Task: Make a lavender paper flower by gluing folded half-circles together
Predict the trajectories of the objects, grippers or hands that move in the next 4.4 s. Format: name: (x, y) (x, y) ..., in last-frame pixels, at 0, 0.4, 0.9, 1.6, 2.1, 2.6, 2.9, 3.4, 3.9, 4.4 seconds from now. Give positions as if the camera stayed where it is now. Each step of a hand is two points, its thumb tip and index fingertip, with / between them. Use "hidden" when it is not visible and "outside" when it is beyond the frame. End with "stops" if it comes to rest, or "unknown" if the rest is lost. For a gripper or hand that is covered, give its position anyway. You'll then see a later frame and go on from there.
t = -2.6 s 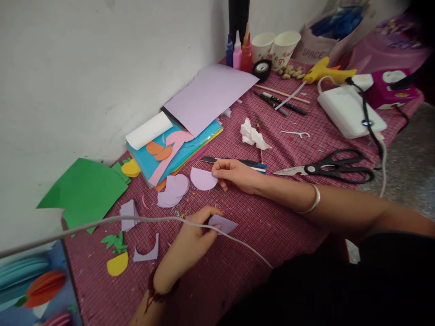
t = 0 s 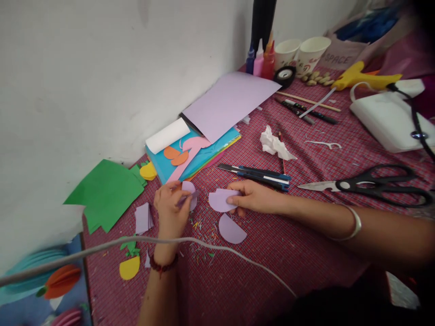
stack of lavender paper half-circles: (222, 200) (229, 217) (222, 202) (238, 226) (236, 228) (226, 216) (225, 216) (226, 214) (232, 215) (227, 199)
folded lavender paper half-circle: hidden hidden hidden hidden hidden hidden (186, 193) (172, 185) (216, 221) (208, 207)
left hand: (188, 195)/(188, 194) (228, 220)/(235, 202) (188, 206)/(193, 193) (234, 223)/(241, 210) (244, 232)/(234, 199) (189, 190)/(183, 193) (186, 190)/(184, 187) (170, 193)/(167, 191) (213, 210)/(218, 209) (206, 210)/(205, 212)
right hand: (225, 202)/(228, 204) (225, 210)/(231, 221) (222, 201)/(230, 207) (229, 218)/(233, 230) (232, 232)/(235, 237) (224, 212)/(231, 221) (223, 211)/(230, 219) (223, 209)/(227, 216) (223, 208)/(227, 214) (226, 196)/(228, 201)

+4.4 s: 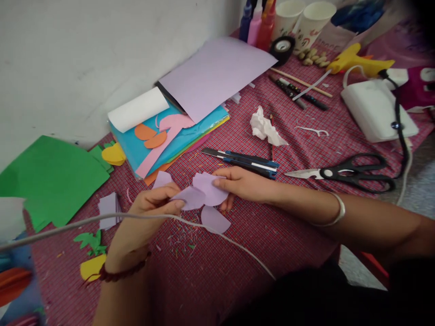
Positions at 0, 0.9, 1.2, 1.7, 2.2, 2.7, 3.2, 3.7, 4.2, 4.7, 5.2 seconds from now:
stack of lavender paper half-circles: (211, 188) (209, 187) (214, 185) (211, 185) (219, 161) (210, 183) (191, 184) (195, 186) (213, 186) (225, 166) (228, 158)
folded lavender paper half-circle: (189, 198) (193, 196) (185, 199) (206, 206) (195, 180) hidden hidden hidden hidden hidden hidden
left hand: (185, 202)/(185, 204) (199, 198)/(193, 207) (187, 196)/(185, 211) (213, 211)/(199, 216) (190, 187)/(187, 182) (200, 186)/(194, 170) (185, 181)/(174, 167) (210, 193)/(194, 175) (199, 192)/(195, 189) (179, 183)/(178, 175) (197, 193)/(189, 197)
right hand: (210, 185)/(212, 190) (211, 183)/(213, 189) (223, 179)/(202, 174) (211, 191)/(213, 195) (224, 160)/(214, 144) (215, 181)/(202, 161) (219, 157)/(224, 169) (211, 200)/(192, 168) (207, 183)/(202, 190) (215, 171)/(206, 169) (220, 165)/(214, 161)

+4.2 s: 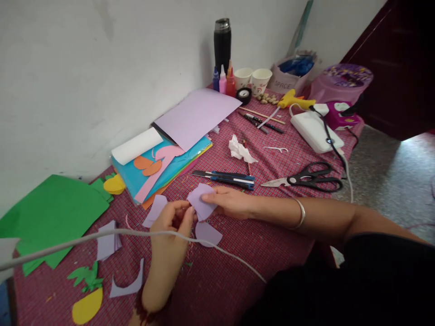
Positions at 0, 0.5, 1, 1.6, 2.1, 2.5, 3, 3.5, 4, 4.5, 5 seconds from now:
stack of lavender paper half-circles: (203, 201) (212, 183) (214, 177) (211, 187) (207, 195) (209, 192) (206, 194) (203, 202) (207, 203) (214, 214) (209, 209)
folded lavender paper half-circle: hidden (190, 206) (191, 204) (188, 194) (188, 198) (195, 195) (190, 210) hidden hidden hidden hidden
left hand: (191, 207)/(189, 206) (174, 201)/(174, 196) (192, 210)/(184, 215) (185, 200)/(183, 204) (190, 210)/(192, 210) (192, 211)/(188, 204) (186, 207)/(180, 217) (196, 208)/(191, 222) (209, 215)/(187, 186) (232, 236)/(207, 187) (221, 220)/(199, 183)
right hand: (198, 198)/(194, 206) (204, 188)/(197, 187) (208, 183)/(203, 181) (206, 190)/(198, 185) (205, 201)/(193, 193) (206, 203)/(192, 197) (203, 206)/(191, 200) (203, 219)/(194, 211) (204, 207)/(192, 206) (203, 206)/(192, 199) (205, 219)/(196, 210)

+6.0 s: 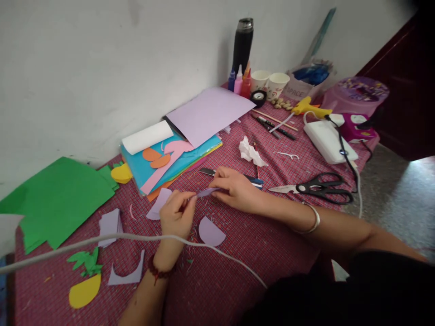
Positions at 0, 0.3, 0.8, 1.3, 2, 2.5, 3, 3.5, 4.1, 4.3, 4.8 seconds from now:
folded lavender paper half-circle: (211, 233) (211, 233) (211, 233) (211, 233) (211, 233) (211, 233) (210, 232) (217, 209) stops
stack of lavender paper half-circles: (206, 192) (202, 194) (201, 195) (201, 197) (199, 200) (201, 199) (183, 196) (192, 212) (201, 209) hidden hidden
left hand: (194, 197)/(197, 198) (196, 197)/(199, 194) (199, 196)/(201, 199) (199, 198)/(197, 207) (196, 200)/(193, 198) (200, 194)/(196, 190) (186, 194)/(180, 182) (194, 210)/(195, 196) (201, 210)/(194, 214) (204, 207)/(192, 213) (199, 200)/(195, 210)
right hand: (213, 193)/(209, 194) (211, 192)/(207, 194) (209, 192)/(208, 195) (203, 196)/(210, 194) (207, 190)/(205, 195) (203, 195)/(212, 196) (213, 233)/(203, 224) (217, 199)/(214, 200) (209, 209)/(209, 211) (207, 209)/(206, 209) (225, 164)/(219, 166)

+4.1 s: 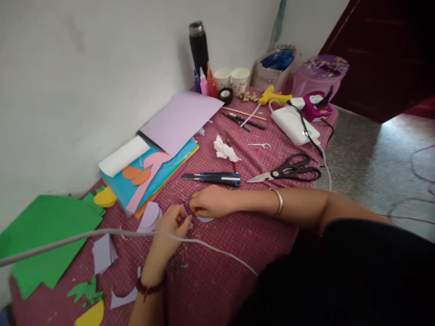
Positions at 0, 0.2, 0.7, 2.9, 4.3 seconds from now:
yellow hot glue gun: (273, 96) (273, 96) (273, 96) (271, 84) (219, 179)
left hand: (189, 215)/(183, 221) (191, 212)/(181, 221) (185, 206)/(184, 217) (191, 208)/(182, 203) (220, 229)/(218, 217)
right hand: (195, 214)/(196, 215) (193, 213)/(193, 214) (198, 169)/(194, 172) (266, 86)/(268, 79) (212, 192)/(217, 196)

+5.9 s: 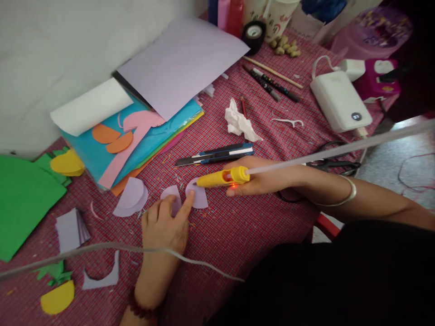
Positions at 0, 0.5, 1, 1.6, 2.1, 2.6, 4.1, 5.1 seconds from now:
yellow hot glue gun: (226, 177) (230, 185) (232, 183) (236, 191) (223, 184) (229, 196) (229, 179) (228, 166)
left hand: (180, 213)/(190, 192) (179, 212)/(189, 198) (178, 212)/(188, 198) (179, 212)/(188, 198) (180, 212)/(188, 199) (179, 211)/(188, 198) (179, 211)/(187, 200) (166, 221)/(162, 213)
right hand: (226, 194)/(227, 191) (229, 202)/(240, 194) (231, 198)/(240, 192) (236, 209)/(249, 194) (219, 198)/(230, 190) (228, 210)/(240, 198) (226, 192)/(235, 186) (226, 184)/(218, 182)

